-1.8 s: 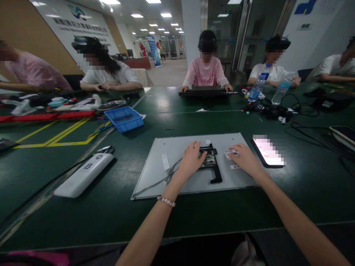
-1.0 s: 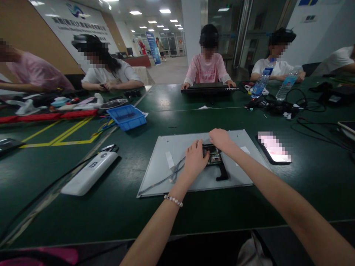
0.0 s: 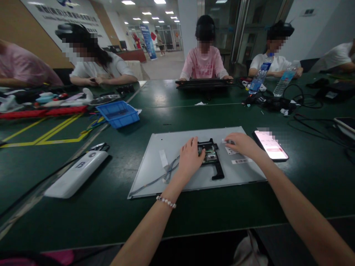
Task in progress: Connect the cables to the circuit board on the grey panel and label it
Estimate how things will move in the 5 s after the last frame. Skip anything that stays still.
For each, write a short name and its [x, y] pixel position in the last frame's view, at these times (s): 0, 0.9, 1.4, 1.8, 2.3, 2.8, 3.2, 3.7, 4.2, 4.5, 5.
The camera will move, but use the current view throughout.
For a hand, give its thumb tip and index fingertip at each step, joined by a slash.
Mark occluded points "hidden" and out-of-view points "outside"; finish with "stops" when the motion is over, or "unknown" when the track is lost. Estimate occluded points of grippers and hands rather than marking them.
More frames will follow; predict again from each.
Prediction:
left hand: [203, 150]/[198, 138] [192, 144]/[182, 133] [171, 155]/[168, 146] [170, 157]/[168, 145] [188, 144]/[181, 134] [199, 150]/[194, 138] stops
right hand: [227, 144]/[224, 142] [229, 143]/[226, 138] [229, 143]/[226, 143] [229, 142]/[226, 142] [229, 142]/[225, 142] [227, 140]/[224, 139] [207, 138]/[205, 138] [201, 142]/[199, 145] [200, 143]/[197, 143] [200, 140]/[198, 142] [231, 142]/[224, 140]

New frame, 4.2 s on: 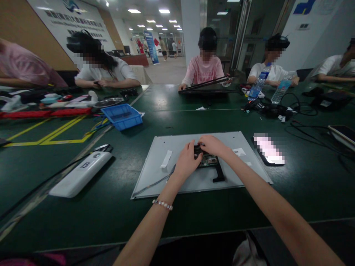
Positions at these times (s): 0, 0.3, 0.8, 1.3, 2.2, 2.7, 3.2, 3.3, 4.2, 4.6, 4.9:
long white tape strip: [166, 160] [166, 160] [166, 160] [169, 151] [168, 151] [164, 157] stops
small white tape piece: hidden hidden [224, 144] [225, 144] [225, 144] [224, 142] [223, 143] [223, 143] [208, 145] stops
left hand: [201, 153]/[195, 140] [201, 154]/[196, 141] [202, 152]/[196, 140] [167, 153]/[172, 148] [169, 151]/[170, 149] [203, 159]/[199, 144] stops
right hand: [202, 145]/[199, 146] [202, 143]/[200, 145] [231, 145]/[225, 144] [237, 152]/[232, 148] [233, 147]/[229, 142] [229, 144]/[227, 144] [226, 146]/[224, 146] [226, 145]/[224, 146] [209, 146]/[209, 148] stops

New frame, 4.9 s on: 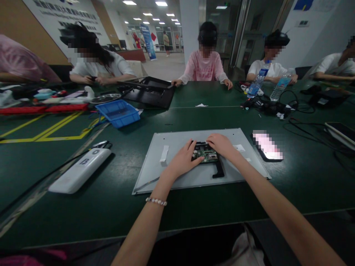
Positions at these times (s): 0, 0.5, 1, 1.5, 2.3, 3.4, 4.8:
long white tape strip: [164, 154] [164, 154] [164, 154] [164, 154] [164, 154] [165, 149] [174, 163]
small white tape piece: hidden hidden [234, 146] [223, 152] [220, 153] [221, 155] hidden
right hand: [208, 142]/[207, 144] [216, 138]/[213, 137] [236, 148]/[232, 145] [226, 151]/[224, 147] [222, 155]/[219, 154] [225, 154]/[221, 154] [204, 165]/[194, 158]

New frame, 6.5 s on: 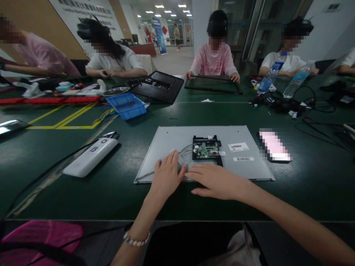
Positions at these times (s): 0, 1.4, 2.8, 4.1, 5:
long white tape strip: [181, 160] [170, 147] hidden hidden [167, 146]
small white tape piece: [210, 137] [210, 137] [231, 138] [230, 137] [227, 133]
small white tape piece: [222, 154] [236, 140] hidden hidden hidden
left hand: [184, 165]/[180, 153] [171, 156]/[171, 157] [192, 139]/[194, 131] [193, 159]/[196, 134] [195, 163]/[196, 135]
right hand: [194, 193]/[187, 177] [235, 142]/[233, 138] [235, 139]/[230, 136] [233, 142]/[229, 136] [229, 134]/[224, 134]

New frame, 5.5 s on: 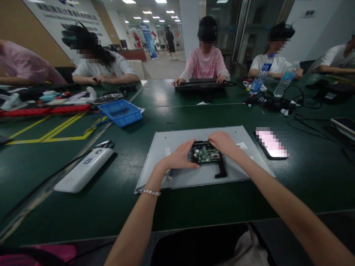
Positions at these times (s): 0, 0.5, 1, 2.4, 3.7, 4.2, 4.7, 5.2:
long white tape strip: [168, 151] [168, 151] [168, 151] [168, 151] hidden [170, 153] [174, 157] [180, 163]
left hand: [198, 167]/[196, 139] [198, 167]/[196, 139] [197, 167]/[196, 138] [217, 158]/[222, 150] [185, 141]/[187, 134] [170, 154]/[171, 147] [168, 149]/[170, 149] [174, 155]/[175, 151]
right hand: [210, 141]/[208, 143] [210, 141]/[208, 143] [232, 141]/[226, 139] [226, 151]/[223, 152] [230, 148]/[227, 149] [230, 150]/[226, 151] [230, 148]/[223, 147] [192, 177]/[185, 163]

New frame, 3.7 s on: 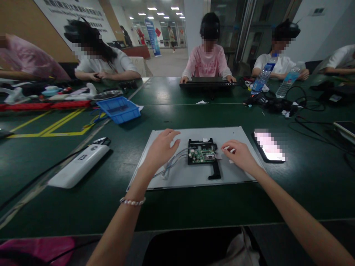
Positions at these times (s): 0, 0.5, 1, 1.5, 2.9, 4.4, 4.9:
long white tape strip: hidden [163, 153] [166, 158] [171, 165] [172, 164] [166, 149] hidden
left hand: [179, 141]/[182, 135] [164, 154]/[166, 146] [162, 149]/[163, 149] [167, 156]/[168, 151] [178, 167]/[175, 157] [168, 161]/[168, 164] [166, 163]/[165, 166]
right hand: [225, 151]/[222, 152] [225, 152]/[221, 153] [224, 150]/[218, 149] [183, 180]/[176, 165] [223, 152]/[218, 149] [215, 142]/[212, 138] [210, 136]/[207, 137]

